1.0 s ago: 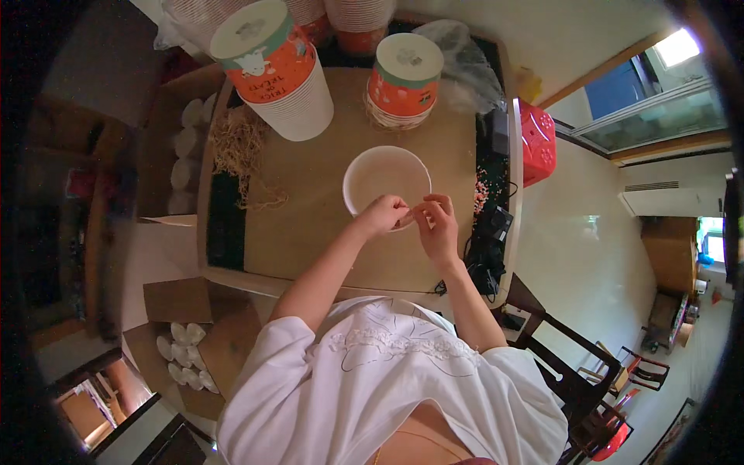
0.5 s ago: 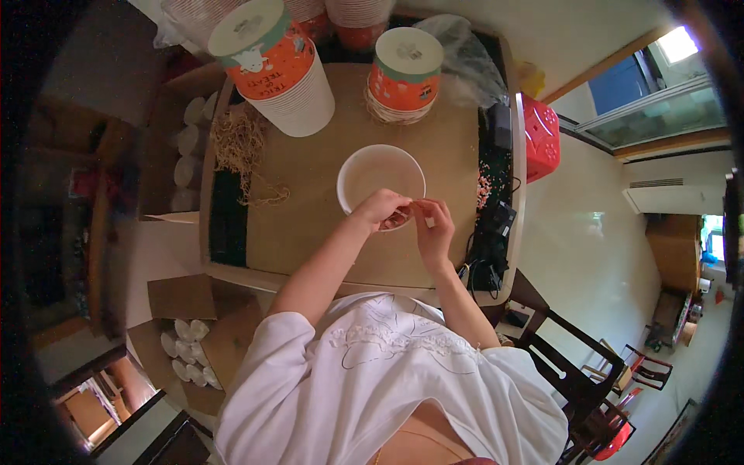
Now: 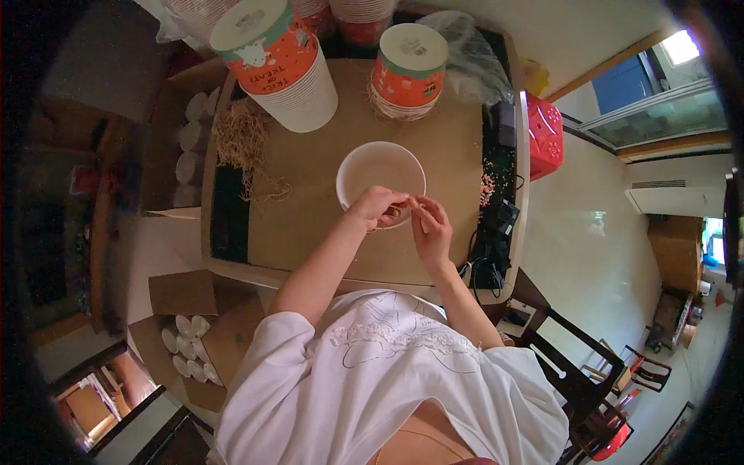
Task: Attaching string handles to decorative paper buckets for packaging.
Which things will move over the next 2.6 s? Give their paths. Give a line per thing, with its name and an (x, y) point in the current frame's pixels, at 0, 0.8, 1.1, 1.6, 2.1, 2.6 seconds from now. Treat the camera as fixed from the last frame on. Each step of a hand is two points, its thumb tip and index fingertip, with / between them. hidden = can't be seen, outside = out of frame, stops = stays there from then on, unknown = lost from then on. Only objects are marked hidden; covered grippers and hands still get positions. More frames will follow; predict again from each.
right hand: (415, 214)/(413, 201) (409, 206)/(413, 205) (414, 203)/(413, 203) (415, 201)/(415, 199) (421, 191)/(419, 182) (422, 198)/(418, 194)

